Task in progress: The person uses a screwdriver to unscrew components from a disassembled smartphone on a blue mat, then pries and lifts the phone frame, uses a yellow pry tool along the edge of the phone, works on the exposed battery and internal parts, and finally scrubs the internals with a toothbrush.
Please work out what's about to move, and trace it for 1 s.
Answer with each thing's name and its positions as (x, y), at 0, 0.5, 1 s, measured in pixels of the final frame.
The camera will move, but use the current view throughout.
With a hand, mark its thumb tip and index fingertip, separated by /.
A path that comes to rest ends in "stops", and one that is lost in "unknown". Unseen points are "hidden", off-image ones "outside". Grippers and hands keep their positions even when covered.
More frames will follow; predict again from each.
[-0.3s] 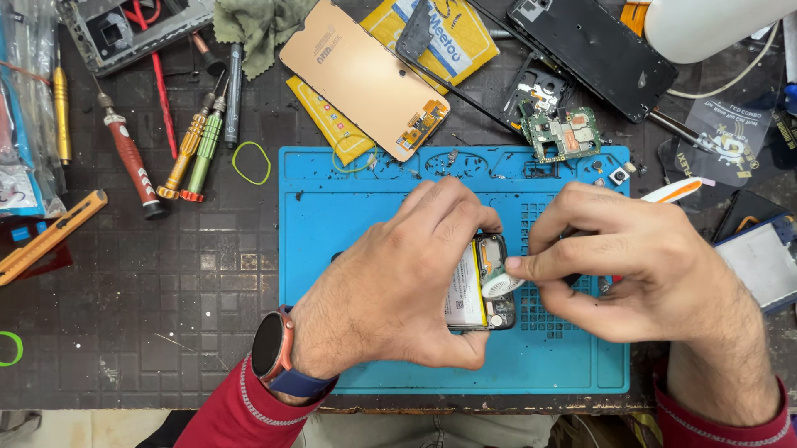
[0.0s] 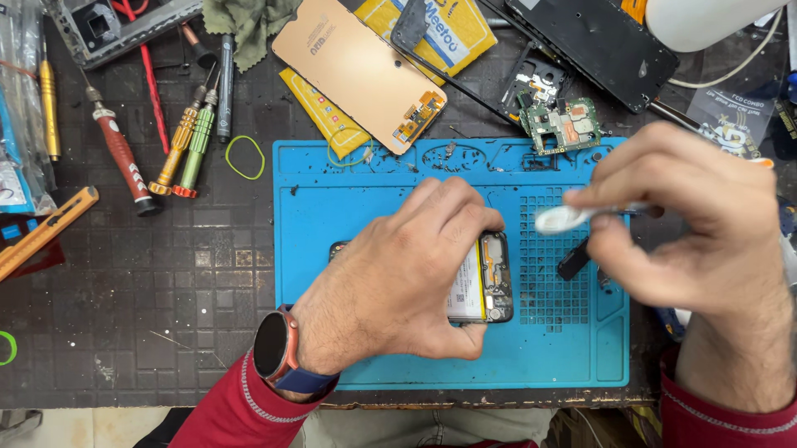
orange and white toothbrush: (648, 199) (711, 195) (611, 216)
opened smartphone with exposed battery: (458, 281) (464, 291) (470, 297)
left hand: (473, 327)/(487, 229) (475, 330)/(499, 250) (539, 356)/(532, 253)
right hand: (603, 216)/(587, 196) (751, 196)/(713, 170) (652, 178)/(757, 64)

